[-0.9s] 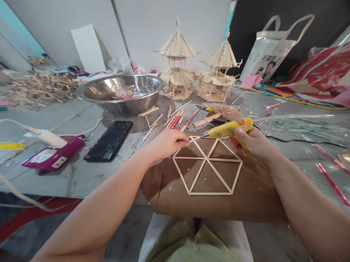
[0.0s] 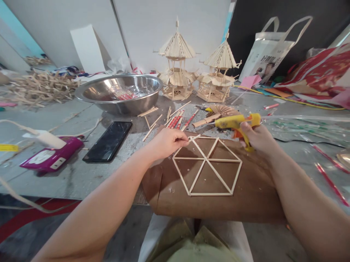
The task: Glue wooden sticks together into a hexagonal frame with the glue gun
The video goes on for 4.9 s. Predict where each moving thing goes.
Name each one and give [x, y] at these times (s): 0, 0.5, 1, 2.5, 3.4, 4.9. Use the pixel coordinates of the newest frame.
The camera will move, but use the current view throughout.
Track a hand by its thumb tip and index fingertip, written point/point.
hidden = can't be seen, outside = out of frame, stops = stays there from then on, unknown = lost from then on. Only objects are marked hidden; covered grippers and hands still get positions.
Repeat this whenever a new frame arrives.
yellow hot glue gun: [240, 122] [254, 118] [250, 121] [249, 125] stops
thin wooden stick: [189, 140] [191, 149] [192, 155] [194, 160] stops
left hand: [187, 143]/[187, 145] [188, 150]/[190, 152] [188, 154]/[190, 158] [193, 159]/[194, 161] [193, 159]/[194, 162] [192, 156]/[193, 156]
right hand: [239, 122]/[237, 134] [253, 118]/[254, 122] [248, 122]/[250, 134] [222, 141]/[221, 143] [218, 160]/[218, 160] [218, 160]/[217, 163]

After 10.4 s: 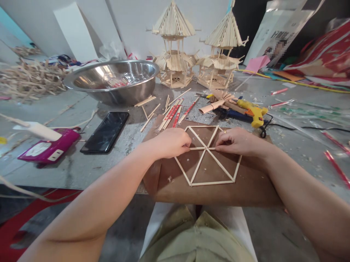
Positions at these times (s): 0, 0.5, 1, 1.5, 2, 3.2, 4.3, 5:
left hand: [189, 149]/[185, 151] [188, 148]/[185, 152] [189, 140]/[183, 144] [185, 145]/[182, 144] [181, 151]/[177, 150] [182, 150]/[176, 151] [197, 147]/[197, 150] [197, 147]/[198, 150]

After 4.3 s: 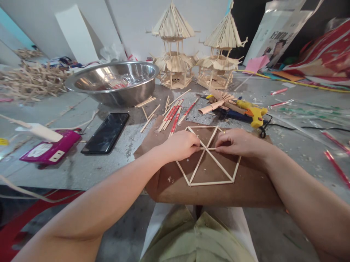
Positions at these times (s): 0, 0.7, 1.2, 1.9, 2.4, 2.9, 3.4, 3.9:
hexagonal wooden stick frame: [206, 148] [206, 148] [206, 148] [206, 148] [208, 149] [211, 142] [206, 140] [205, 140]
thin wooden stick: [190, 149] [190, 149] [190, 149] [188, 149] [190, 147] [195, 139] [197, 130] [196, 130]
left hand: [197, 147]/[197, 151] [197, 148]/[198, 151] [198, 148]/[198, 151] [193, 136]/[187, 140] [184, 129]/[178, 133] [170, 125]/[168, 127] [152, 117]/[152, 116] [152, 118]/[149, 119]
right hand: [218, 149]/[216, 152] [219, 150]/[216, 152] [218, 149]/[216, 152] [218, 149]/[216, 152] [221, 151]/[222, 154] [223, 145]/[227, 149] [215, 149]/[212, 147] [218, 143]/[214, 143]

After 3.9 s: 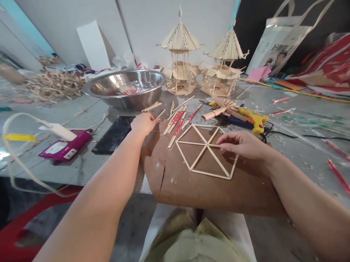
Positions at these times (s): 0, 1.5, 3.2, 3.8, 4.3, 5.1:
yellow hot glue gun: [254, 118] [254, 118] [261, 108] [227, 130] [211, 141] [209, 142]
hexagonal wooden stick frame: [207, 144] [206, 144] [212, 151] stops
thin wooden stick: [159, 116] [202, 141] [196, 140] [190, 129] [193, 131] [193, 132]
left hand: [158, 122]/[155, 122] [192, 145]/[189, 146] [193, 144]/[189, 147] [190, 132]/[185, 136] [194, 137]/[190, 139] [194, 138]/[190, 140]
right hand: [220, 147]/[217, 147] [218, 140]/[213, 141] [260, 114]/[266, 113] [227, 142]/[226, 141] [212, 149]/[209, 147] [210, 150]/[208, 149]

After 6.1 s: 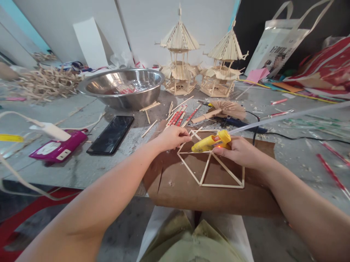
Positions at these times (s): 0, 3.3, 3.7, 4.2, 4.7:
yellow hot glue gun: [213, 141] [233, 135] [246, 115] [258, 112] [239, 117]
thin wooden stick: [192, 135] [192, 133] [194, 135] [197, 142] [195, 132]
left hand: [192, 139]/[188, 142] [191, 139]/[189, 141] [193, 140]/[190, 142] [193, 145]/[193, 147] [192, 136]/[192, 137]
right hand: [214, 149]/[215, 151] [234, 143]/[237, 144] [243, 121]/[245, 130] [251, 120]/[255, 116] [244, 121]/[237, 128]

